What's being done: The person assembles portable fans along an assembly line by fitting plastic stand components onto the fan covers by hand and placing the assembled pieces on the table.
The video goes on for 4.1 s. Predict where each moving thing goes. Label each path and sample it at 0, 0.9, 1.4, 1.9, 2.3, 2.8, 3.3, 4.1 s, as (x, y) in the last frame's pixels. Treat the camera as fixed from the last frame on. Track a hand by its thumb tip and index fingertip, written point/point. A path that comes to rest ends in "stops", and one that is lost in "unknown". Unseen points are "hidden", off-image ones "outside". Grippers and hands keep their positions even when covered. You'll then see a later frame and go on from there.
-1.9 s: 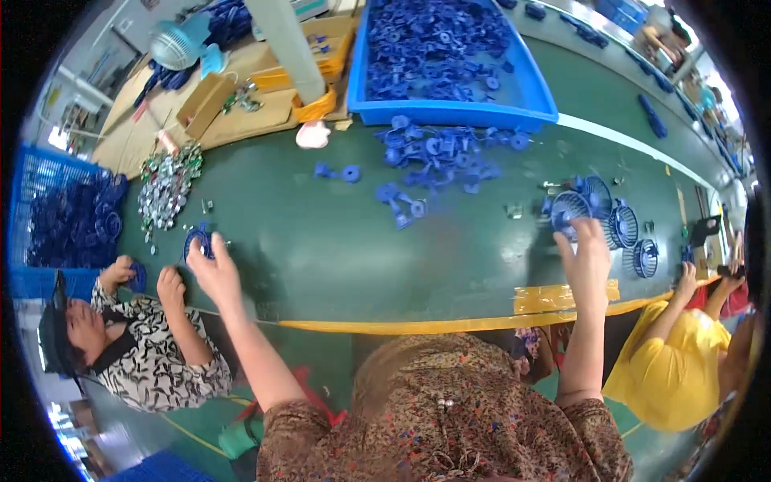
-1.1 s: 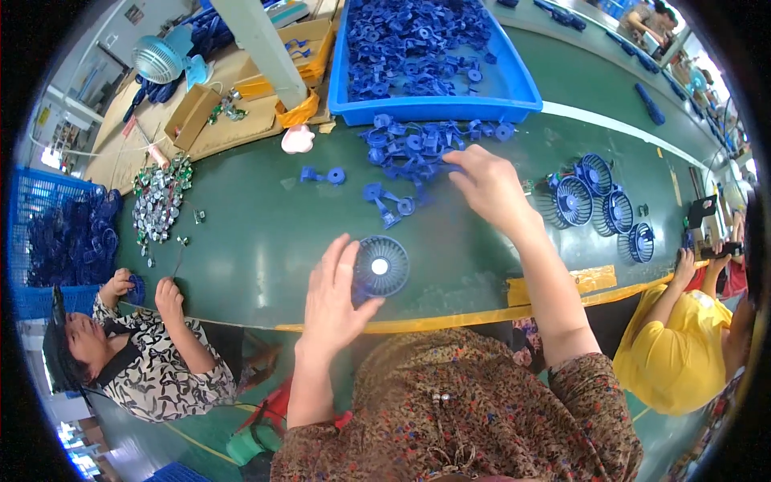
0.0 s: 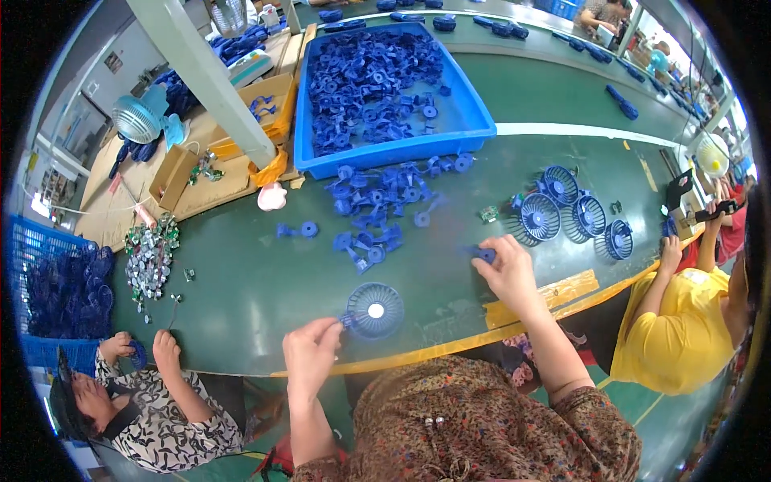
blue round fan cover: (375, 311) (384, 309) (382, 316) (400, 309) (544, 229) (565, 216) stops
blue round fan cover: hidden hidden hidden hidden (154, 329) (154, 329) (177, 325) (349, 305)
blue plastic stand piece: (482, 254) (370, 316) hidden hidden hidden hidden hidden hidden
blue plastic stand piece: hidden hidden hidden hidden hidden (431, 211) (455, 228) (451, 245)
left hand: (335, 324)/(336, 322) (349, 321)/(348, 321) (371, 305)/(334, 288) (367, 297)/(345, 276) (353, 304)/(343, 288) (313, 306)/(309, 295) (194, 324)/(183, 325) (340, 341)/(327, 294)
right hand: (478, 264)/(483, 247) (392, 321)/(391, 303) (399, 314)/(398, 307) (402, 337)/(402, 301) (530, 244)/(546, 229) (439, 224)/(440, 206) (469, 240)/(456, 228) (440, 254)/(448, 236)

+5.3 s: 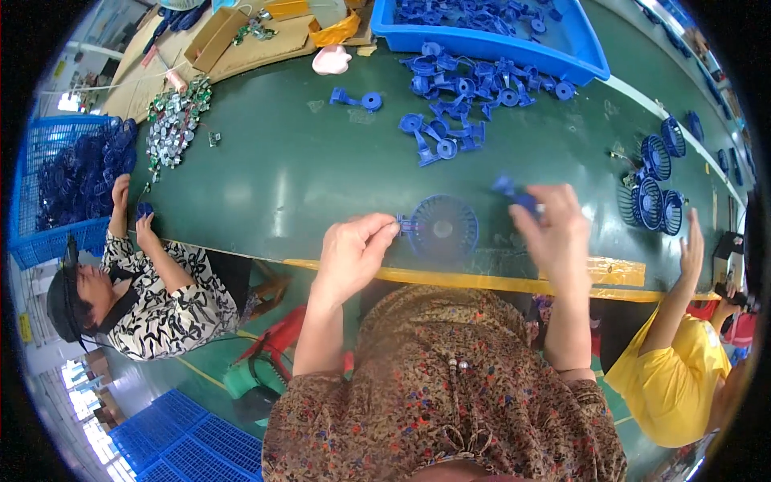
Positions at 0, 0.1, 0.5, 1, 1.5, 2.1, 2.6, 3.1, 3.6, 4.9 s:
blue round fan cover: (442, 229) (442, 228) (436, 222) (428, 221) (433, 221) (438, 247) (609, 183) (621, 198) (668, 205) (668, 205)
blue round fan cover: hidden hidden (210, 211) (210, 211) (210, 211) (210, 211) (210, 211) (327, 194) (436, 198) (459, 215)
blue plastic stand piece: (517, 196) (465, 218) (416, 227) hidden hidden hidden hidden hidden hidden hidden
left hand: (393, 227)/(393, 224) (391, 230)/(390, 229) (392, 228)/(388, 231) (419, 216)/(389, 186) (427, 225)/(397, 188) (425, 224)/(407, 188) (188, 217)/(168, 207) (342, 232)/(332, 211) (428, 249)/(424, 214) (405, 219)/(405, 215)
right hand: (518, 211)/(531, 189) (466, 231)/(478, 208) (441, 240)/(445, 222) (448, 234)/(453, 229) (455, 234)/(454, 227) (456, 264)/(462, 221) (580, 196)/(600, 180) (594, 209)/(614, 192) (503, 153)/(506, 136) (510, 212)/(523, 189)

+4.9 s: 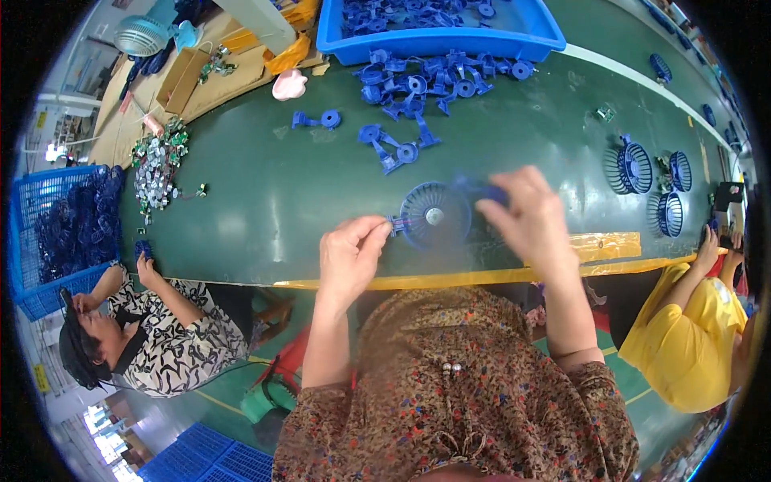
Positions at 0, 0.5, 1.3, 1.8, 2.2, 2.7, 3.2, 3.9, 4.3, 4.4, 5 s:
blue round fan cover: (434, 216) (429, 207) (454, 205) (627, 176) stops
blue round fan cover: hidden hidden hidden (209, 222) (209, 222) (240, 213) (386, 202) (417, 222) (427, 220) (427, 220) (443, 223)
blue plastic stand piece: (479, 193) (409, 223) hidden hidden hidden hidden hidden hidden hidden hidden hidden
blue plastic stand piece: hidden hidden hidden hidden (432, 109) (506, 177) (555, 189) (443, 220) (405, 229) (407, 229) hidden
left hand: (385, 227)/(384, 223) (385, 222)/(385, 227) (386, 204)/(372, 175) (387, 207)/(382, 191) (278, 204)/(264, 189) (237, 222)/(236, 219) (357, 226)/(345, 193) (369, 229)/(365, 224) (379, 231)/(381, 231) (385, 225)/(386, 228) (406, 204)/(387, 179)
right hand: (486, 204)/(495, 179) (442, 227)/(439, 214) (443, 252)/(454, 213) (579, 150)/(589, 140) (430, 124)/(436, 103) (509, 180)/(503, 156) (559, 189)/(565, 172) (449, 231)/(459, 207) (432, 237)/(436, 222) (441, 233)/(442, 225) (442, 256)/(452, 216)

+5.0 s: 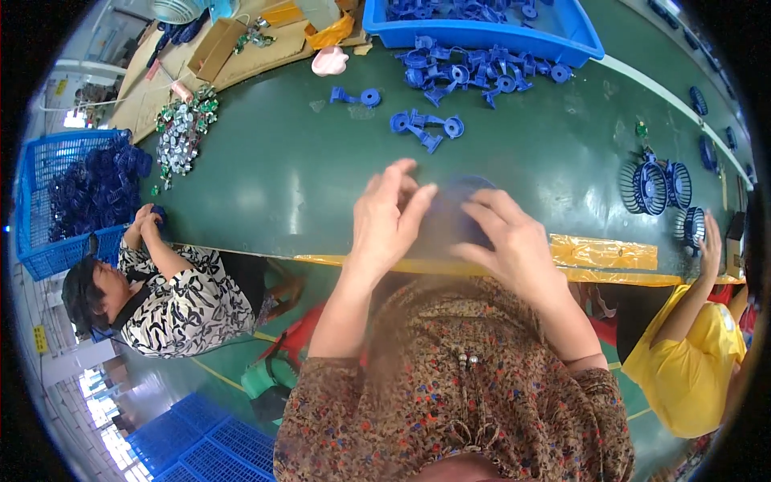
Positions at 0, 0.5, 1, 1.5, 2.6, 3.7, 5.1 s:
blue round fan cover: (464, 211) (634, 198) (645, 203) stops
blue round fan cover: hidden hidden hidden (224, 198) (224, 198) (239, 192) (467, 204)
blue plastic stand piece: hidden (479, 132) (480, 139) (488, 141) (480, 139) (517, 151) (527, 161)
left hand: (429, 189)/(411, 163) (474, 139)/(461, 110) (468, 140)/(467, 111) (464, 134)/(463, 104) (466, 134)/(465, 104) (242, 201)/(235, 201) (419, 211)/(416, 210)
right hand: (459, 245)/(474, 206) (630, 188)/(645, 180) (482, 156)/(493, 137) (492, 153)/(493, 138) (493, 155)/(501, 140) (522, 161)/(528, 141) (530, 177)/(542, 157)

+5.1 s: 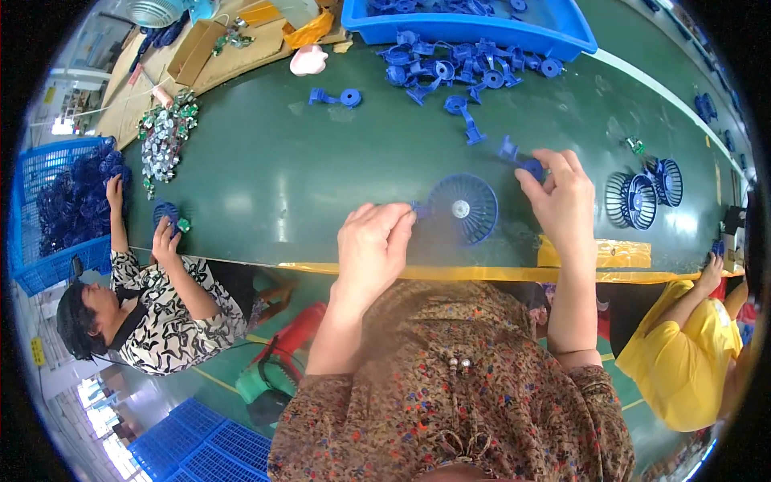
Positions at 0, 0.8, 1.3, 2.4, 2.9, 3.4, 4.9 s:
blue round fan cover: (461, 210) (454, 203) (431, 219) (670, 144) stops
blue round fan cover: (166, 218) (166, 218) (166, 218) (412, 223) (412, 215) (405, 193) (440, 201)
blue plastic stand piece: (464, 118) (464, 118) (464, 118) (461, 127) (550, 182) (560, 184) (420, 212)
left hand: (411, 215)/(408, 213) (427, 206)/(414, 202) (436, 193)/(413, 171) (407, 256)/(400, 221) (403, 243)/(410, 182) (381, 221)/(372, 168) (396, 211)/(393, 212)
right hand: (525, 177)/(537, 157) (461, 220)/(471, 214) (462, 243)/(466, 200) (472, 140)/(472, 119) (552, 183)/(563, 155) (560, 188)/(570, 172) (445, 217)/(449, 200)

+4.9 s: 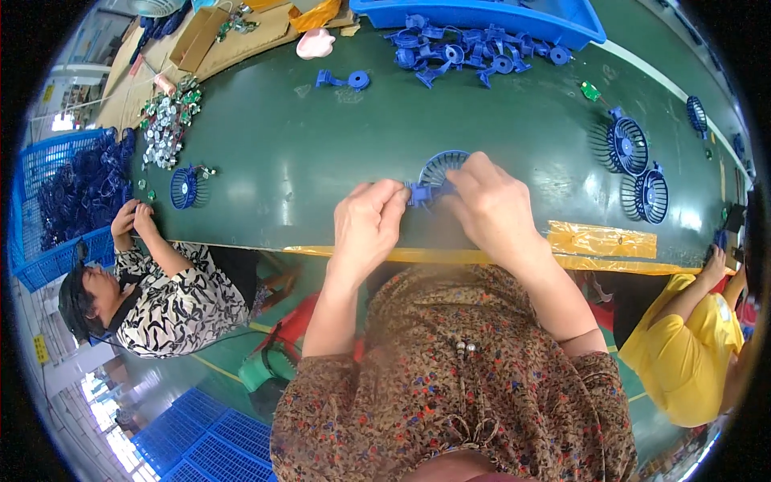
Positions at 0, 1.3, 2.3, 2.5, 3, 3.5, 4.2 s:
blue round fan cover: (448, 182) (653, 147) stops
blue round fan cover: (184, 188) (182, 195) (420, 173) (423, 175) (434, 179) (434, 180) (454, 182)
blue plastic stand piece: hidden hidden (485, 115) (513, 144) (519, 155) (515, 192) (435, 187)
left hand: (403, 193)/(400, 194) (207, 175)/(203, 183) (407, 207)/(400, 148) (386, 198)/(381, 151) (383, 185)/(379, 179) (384, 185)/(383, 183) (408, 190)/(408, 188)
right hand: (452, 200)/(457, 182) (614, 133)/(623, 125) (502, 118)/(508, 109) (522, 158)/(530, 140) (522, 167)/(536, 156) (515, 198)/(515, 168) (459, 203)/(466, 182)

